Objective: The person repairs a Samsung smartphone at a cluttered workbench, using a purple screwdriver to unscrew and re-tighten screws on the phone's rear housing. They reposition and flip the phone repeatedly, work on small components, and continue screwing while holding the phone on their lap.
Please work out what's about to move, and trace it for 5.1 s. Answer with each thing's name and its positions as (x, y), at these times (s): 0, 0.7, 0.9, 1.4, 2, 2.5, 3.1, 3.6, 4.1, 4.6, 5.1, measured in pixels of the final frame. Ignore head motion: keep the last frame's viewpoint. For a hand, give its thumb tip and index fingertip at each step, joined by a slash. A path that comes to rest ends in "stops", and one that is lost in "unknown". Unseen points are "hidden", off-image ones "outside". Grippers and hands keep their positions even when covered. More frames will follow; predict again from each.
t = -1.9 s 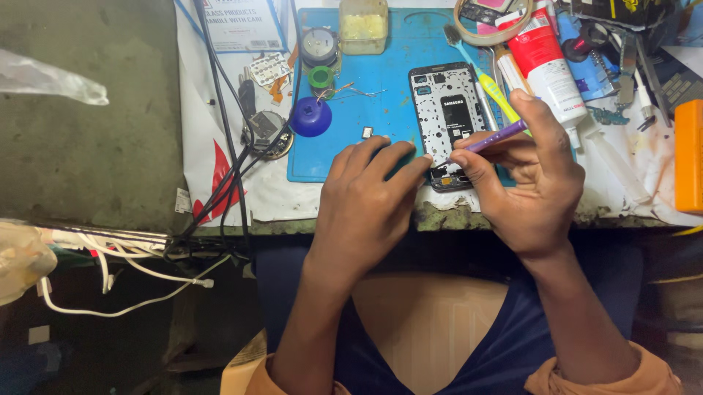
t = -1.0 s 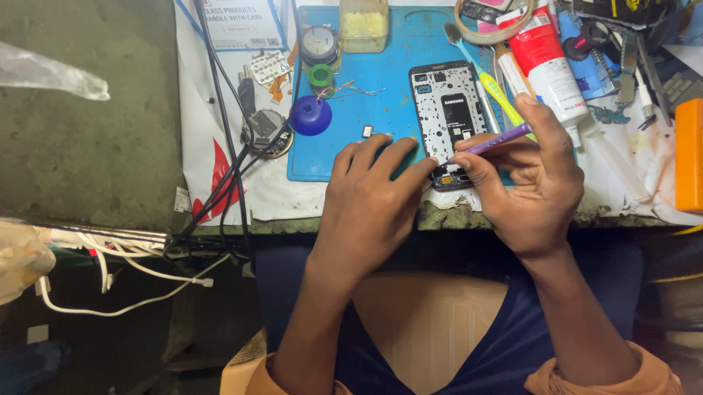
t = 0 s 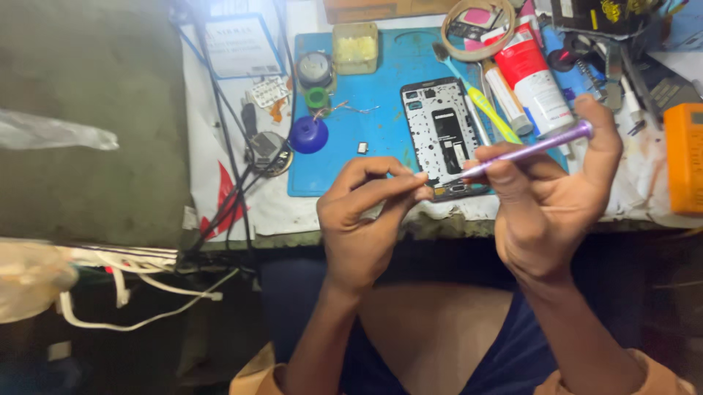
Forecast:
purple screwdriver: (524, 153) (569, 241) (572, 245) (568, 250) (604, 212) (503, 148) (491, 154) (455, 157) (448, 153) (475, 145) (503, 122)
left hand: (423, 192)/(421, 175) (415, 269)/(422, 243) (417, 272)/(424, 246) (416, 272)/(422, 247) (424, 258)/(421, 163) (404, 190)/(417, 160) (407, 199)/(428, 169) (404, 207)/(428, 172) (397, 179)/(404, 147) (363, 151)/(362, 135) (348, 143)/(344, 127)
right hand: (500, 158)/(581, 105) (522, 238)/(675, 217) (528, 247)/(682, 221) (513, 249)/(663, 228) (563, 218)/(686, 193) (469, 165)/(567, 106) (462, 170)/(537, 115) (438, 173)/(460, 119) (426, 163)/(444, 105) (452, 162)/(486, 103) (478, 147)/(514, 85)

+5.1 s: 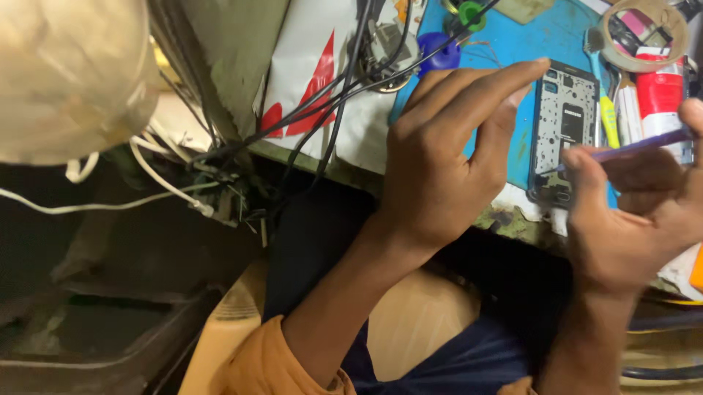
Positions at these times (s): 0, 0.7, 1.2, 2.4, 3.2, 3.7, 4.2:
purple screwdriver: (628, 149) (601, 157) (595, 162) (597, 179) (579, 164) (581, 177) (576, 172)
left hand: (511, 98)/(527, 77) (510, 152)/(548, 121) (519, 198)/(574, 122) (527, 212)/(528, 161) (526, 211)/(533, 160) (518, 210)/(536, 154) (542, 196)/(579, 119)
right hand: (574, 161)/(675, 119) (566, 173)/(644, 135) (571, 178)/(657, 129) (558, 186)/(656, 157) (551, 175)/(616, 122) (548, 182)/(632, 154) (588, 170)/(620, 130)

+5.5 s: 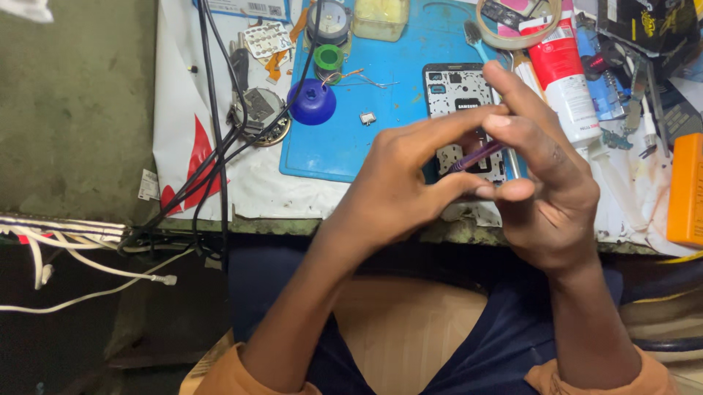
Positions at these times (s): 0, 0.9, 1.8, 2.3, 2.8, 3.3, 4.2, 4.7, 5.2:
purple screwdriver: (475, 157) (473, 154) (681, 109) outside (699, 93) (698, 92) (635, 85) (470, 22) (483, 15)
left hand: (484, 185)/(491, 123) (435, 201)/(443, 158) (424, 183)/(423, 180) (412, 173)/(405, 153) (402, 52)/(384, 40) (410, 61)/(389, 44) (392, 64)/(408, 40) (381, 103)/(402, 61) (347, 82)/(352, 58)
right hand: (507, 192)/(497, 118) (460, 181)/(500, 105) (595, 132)/outside (666, 124)/outside (667, 105)/outside (665, 103)/outside (574, 107)/outside (460, 29)/outside (461, 33)/outside

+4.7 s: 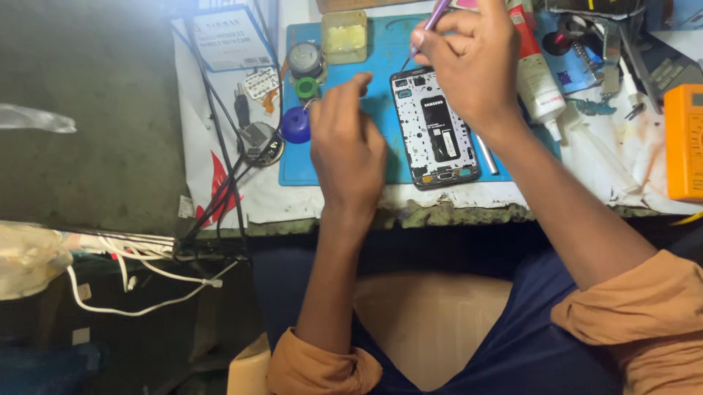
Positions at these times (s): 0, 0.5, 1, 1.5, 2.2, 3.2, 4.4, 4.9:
purple screwdriver: (429, 26) (440, 17) (438, 20) (435, 24) (430, 22) (429, 26) (419, 33) (416, 31)
left hand: (356, 113)/(364, 75) (322, 102)/(322, 82) (339, 106)/(341, 86) (368, 120)/(368, 84) (376, 84)/(376, 24) (378, 98)/(378, 42) (375, 93)/(375, 46) (374, 92)/(374, 48)
right hand: (421, 34)/outside (424, 37)/outside (423, 32)/outside (419, 31)/outside (413, 36)/outside (409, 34)/outside (405, 36)/(424, 5) (406, 51)/outside

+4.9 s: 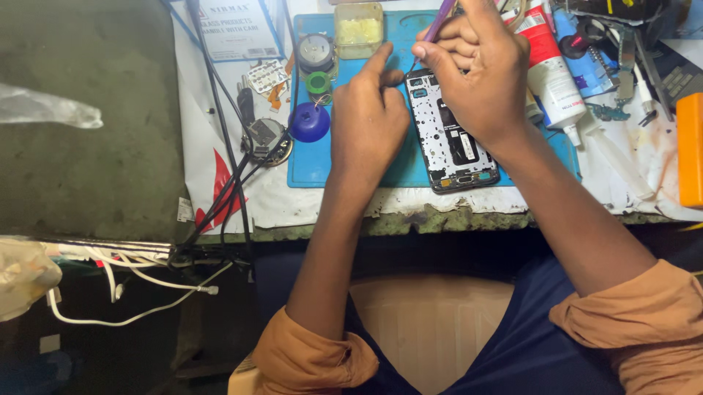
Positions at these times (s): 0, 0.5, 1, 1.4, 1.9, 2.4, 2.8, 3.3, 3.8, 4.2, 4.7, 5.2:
purple screwdriver: (435, 27) (413, 17) (421, 19) (432, 17) (428, 20) (429, 20) (420, 16) (422, 18) (424, 17) (448, 13) (474, 47) (481, 55)
left hand: (385, 91)/(385, 45) (387, 90)/(388, 41) (386, 90)/(378, 29) (395, 89)/(380, 31) (392, 93)/(382, 34) (392, 91)/(382, 33) (379, 72)/(368, 16) (362, 79)/(367, 53) (349, 135)/(371, 112) (371, 124)/(383, 119) (374, 85)/(369, 82) (381, 94)/(384, 92)
right hand: (423, 49)/outside (406, 43)/outside (405, 40)/outside (419, 36)/(439, 21) (405, 36)/(431, 8) (400, 44)/outside (413, 48)/outside (407, 51)/outside (406, 49)/outside (424, 33)/outside (447, 67)/outside (454, 77)/(539, 12)

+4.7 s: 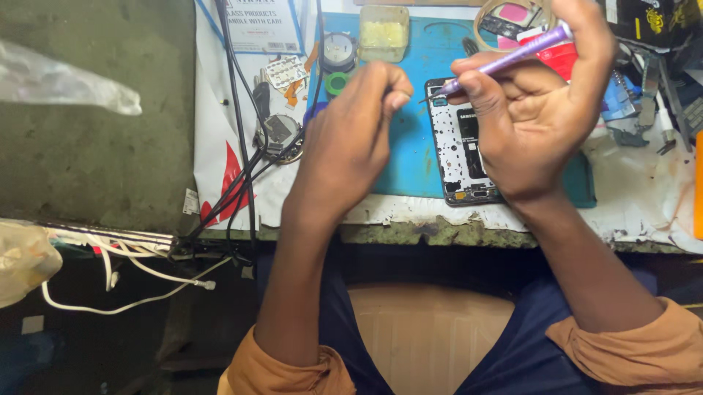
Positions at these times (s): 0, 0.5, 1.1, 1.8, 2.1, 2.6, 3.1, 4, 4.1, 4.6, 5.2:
purple screwdriver: (502, 63) (508, 71) (486, 76) (502, 65) (513, 60) (515, 60) (516, 58) (511, 60) (519, 56) (530, 58) (524, 63)
left hand: (395, 92)/(391, 89) (401, 102)/(405, 100) (399, 108)/(405, 102) (426, 112)/(423, 101) (427, 109)/(424, 99) (427, 105)/(426, 94) (428, 106)/(428, 92) (431, 107)/(429, 93) (433, 110)/(432, 91) (390, 62)/(380, 36) (394, 74)/(393, 33)
right hand: (472, 80)/(560, 13) (477, 91)/(573, 33) (458, 97)/(536, 30) (471, 75)/(557, 21) (481, 68)/(579, 12) (491, 77)/(581, 17) (487, 69)/(586, 9) (487, 76)/(581, 12) (496, 78)/(590, 9) (514, 69)/(510, 74) (510, 74)/(512, 76)

